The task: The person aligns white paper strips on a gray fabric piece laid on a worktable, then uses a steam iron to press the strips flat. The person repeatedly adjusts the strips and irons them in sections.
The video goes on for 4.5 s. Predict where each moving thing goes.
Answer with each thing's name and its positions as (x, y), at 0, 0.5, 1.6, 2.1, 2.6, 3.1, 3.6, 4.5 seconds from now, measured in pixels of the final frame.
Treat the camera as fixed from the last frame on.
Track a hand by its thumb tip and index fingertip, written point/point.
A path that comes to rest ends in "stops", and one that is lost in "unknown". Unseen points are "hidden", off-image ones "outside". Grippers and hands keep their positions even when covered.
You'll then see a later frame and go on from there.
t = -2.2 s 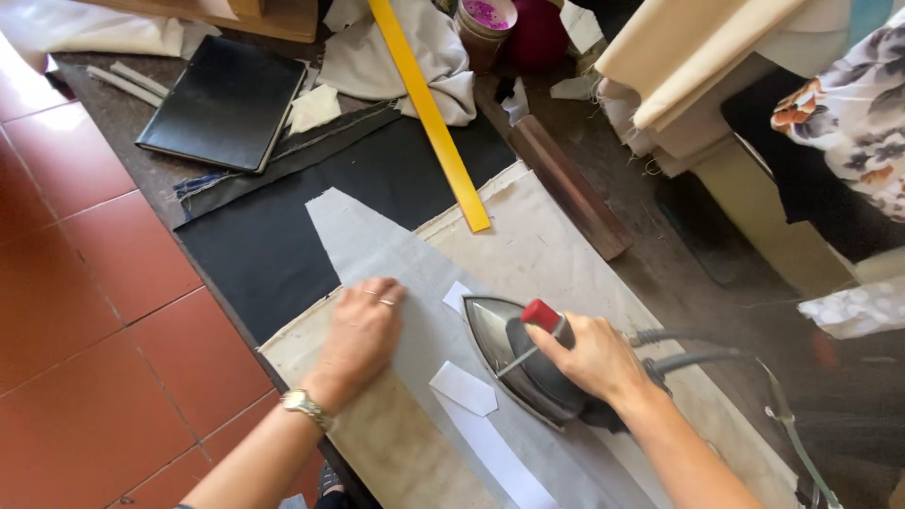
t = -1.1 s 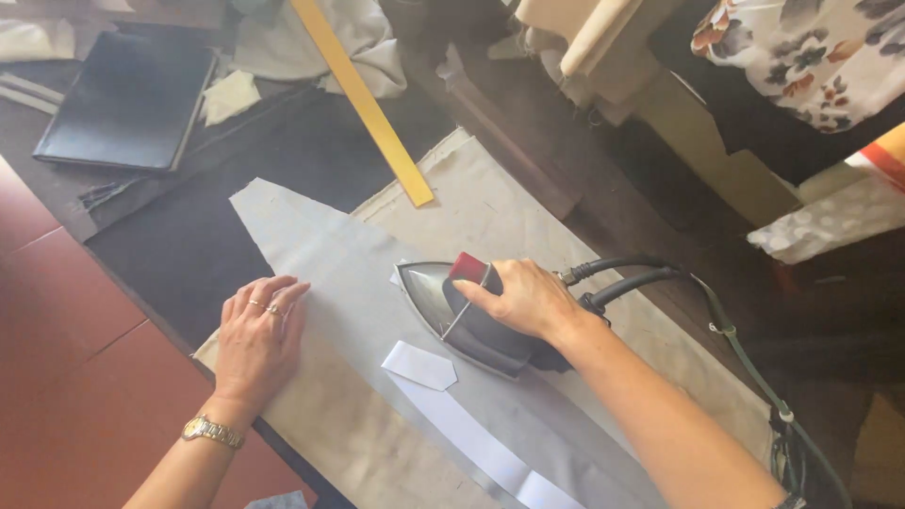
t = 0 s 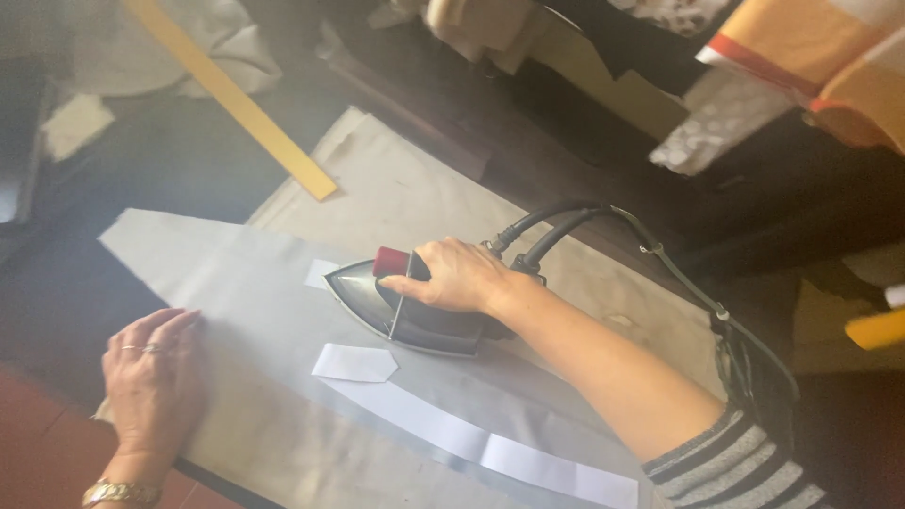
steam iron with red knob: (413, 304) (513, 348) (629, 411) (594, 388) (603, 385) (625, 392) (640, 397) (640, 397)
left hand: (191, 332)/(198, 318) (180, 341)/(198, 321) (174, 330)/(190, 326) (155, 347)/(172, 327) unknown
right hand: (384, 284)/(444, 279) (502, 333)/(549, 337) (631, 413)/(672, 415) (614, 393)/(634, 385) (645, 394)/(636, 372) (659, 398)/(659, 375) (670, 482)/(665, 466) outside

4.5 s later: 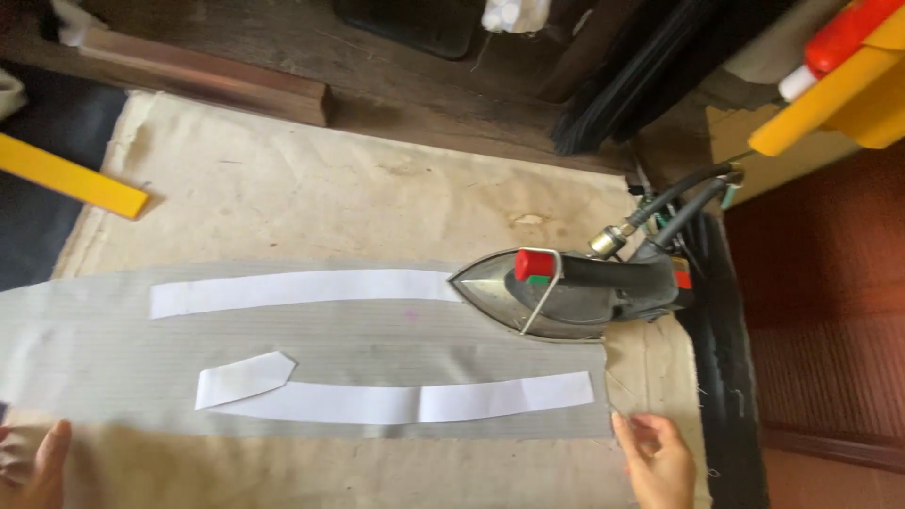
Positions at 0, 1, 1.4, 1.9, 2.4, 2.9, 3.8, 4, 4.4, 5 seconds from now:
right hand: (615, 418)/(629, 419) (600, 403)/(604, 409) (593, 413)/(596, 424) (590, 416)/(601, 429) (616, 413)/(624, 421) (538, 430)/(529, 405) (461, 443)/(430, 409) stops

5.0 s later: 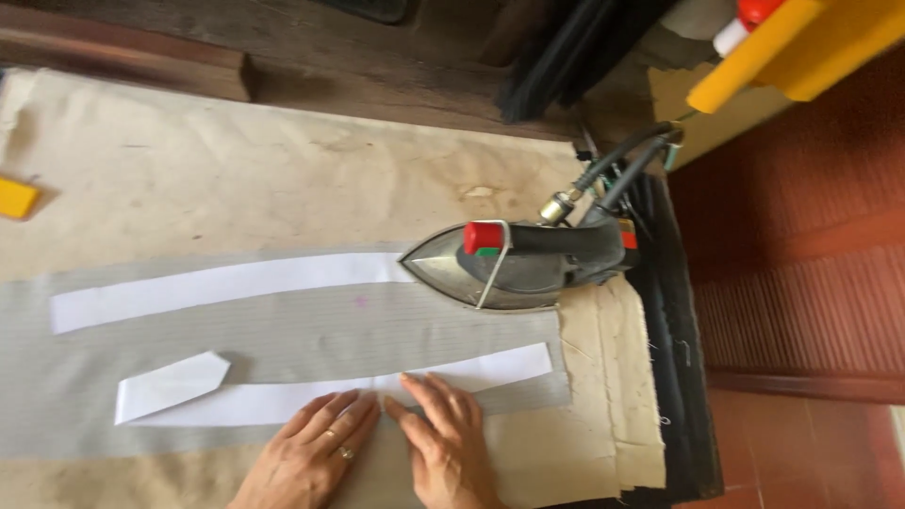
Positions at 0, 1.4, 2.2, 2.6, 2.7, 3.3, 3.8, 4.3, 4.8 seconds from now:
left hand: (351, 449)/(374, 407) (363, 412)/(349, 382) (362, 403)/(353, 383) (363, 394)/(379, 388) (356, 404)/(390, 396) (368, 422)/(402, 400) (367, 420)/(401, 400) (352, 412)/(370, 382) (359, 403)/(328, 382)
right hand: (418, 431)/(388, 402) (546, 363)/(550, 372) (546, 368)/(548, 378) (546, 366)/(548, 376) (547, 365)/(549, 375) (548, 362)/(550, 372) (589, 355)/(589, 358) (545, 365)/(551, 369) (546, 365)/(552, 371)

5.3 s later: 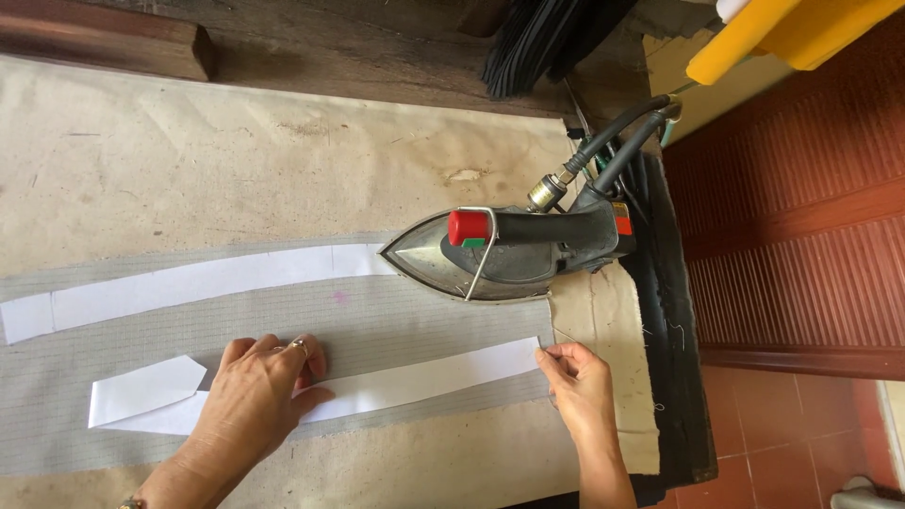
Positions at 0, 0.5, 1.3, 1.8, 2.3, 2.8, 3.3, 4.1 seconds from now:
left hand: (328, 396)/(312, 377) (331, 396)/(313, 375) (322, 397)/(312, 379) (341, 413)/(385, 389) (305, 406)/(362, 376) (282, 409)/(341, 389) (304, 418)/(352, 399) (365, 434)/(393, 391)

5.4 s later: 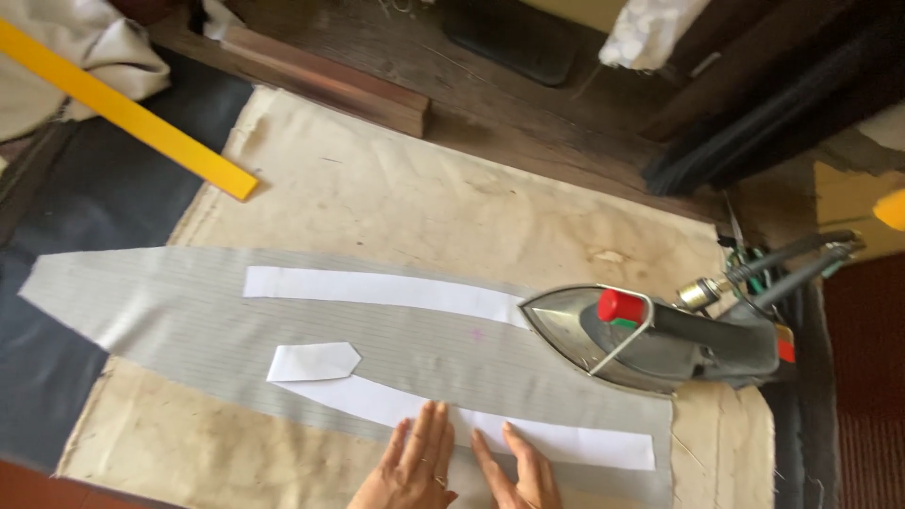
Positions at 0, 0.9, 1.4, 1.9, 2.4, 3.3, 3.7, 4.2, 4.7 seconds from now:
left hand: (454, 485)/(451, 423) (406, 460)/(400, 404) (387, 443)/(350, 388) (342, 395)/(281, 348) (326, 387)/(258, 341) (417, 459)/(400, 395) (326, 387)/(317, 350) (197, 148)/(120, 144) (440, 393)/(457, 369)
right hand: (511, 475)/(476, 433) (472, 448)/(501, 433) (501, 451)/(481, 432) (489, 447)/(485, 434) (517, 468)/(477, 435) (522, 497)/(480, 438) (506, 466)/(481, 437) (483, 457)/(495, 437) (498, 456)/(483, 446)

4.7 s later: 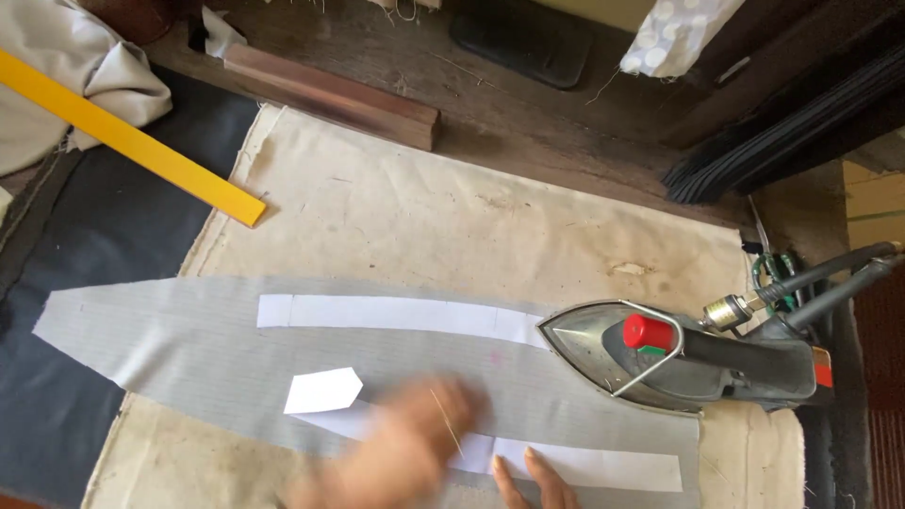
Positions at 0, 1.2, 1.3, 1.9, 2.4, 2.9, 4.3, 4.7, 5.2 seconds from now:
steam iron with red knob: (672, 359) (672, 359) (672, 359) (648, 352) (648, 351) (707, 363) (526, 324) (559, 329) (641, 344)
white paper strip with pointed end: (467, 451) (450, 446) (446, 446) stops
left hand: (453, 413)/(470, 387) (499, 499)/(520, 464) (495, 494)/(520, 464) (497, 482)/(522, 460) (494, 477)/(524, 460) (500, 477)/(528, 459) (497, 495)/(520, 461) stops
right hand: (515, 475)/(499, 465) (598, 503)/(588, 468) (628, 488)/(624, 458) (618, 361)/(653, 351) (613, 357)/(653, 350) (671, 368)/(701, 362) (508, 337)/(530, 320) (546, 347)/(560, 331) (635, 367)/(644, 351)

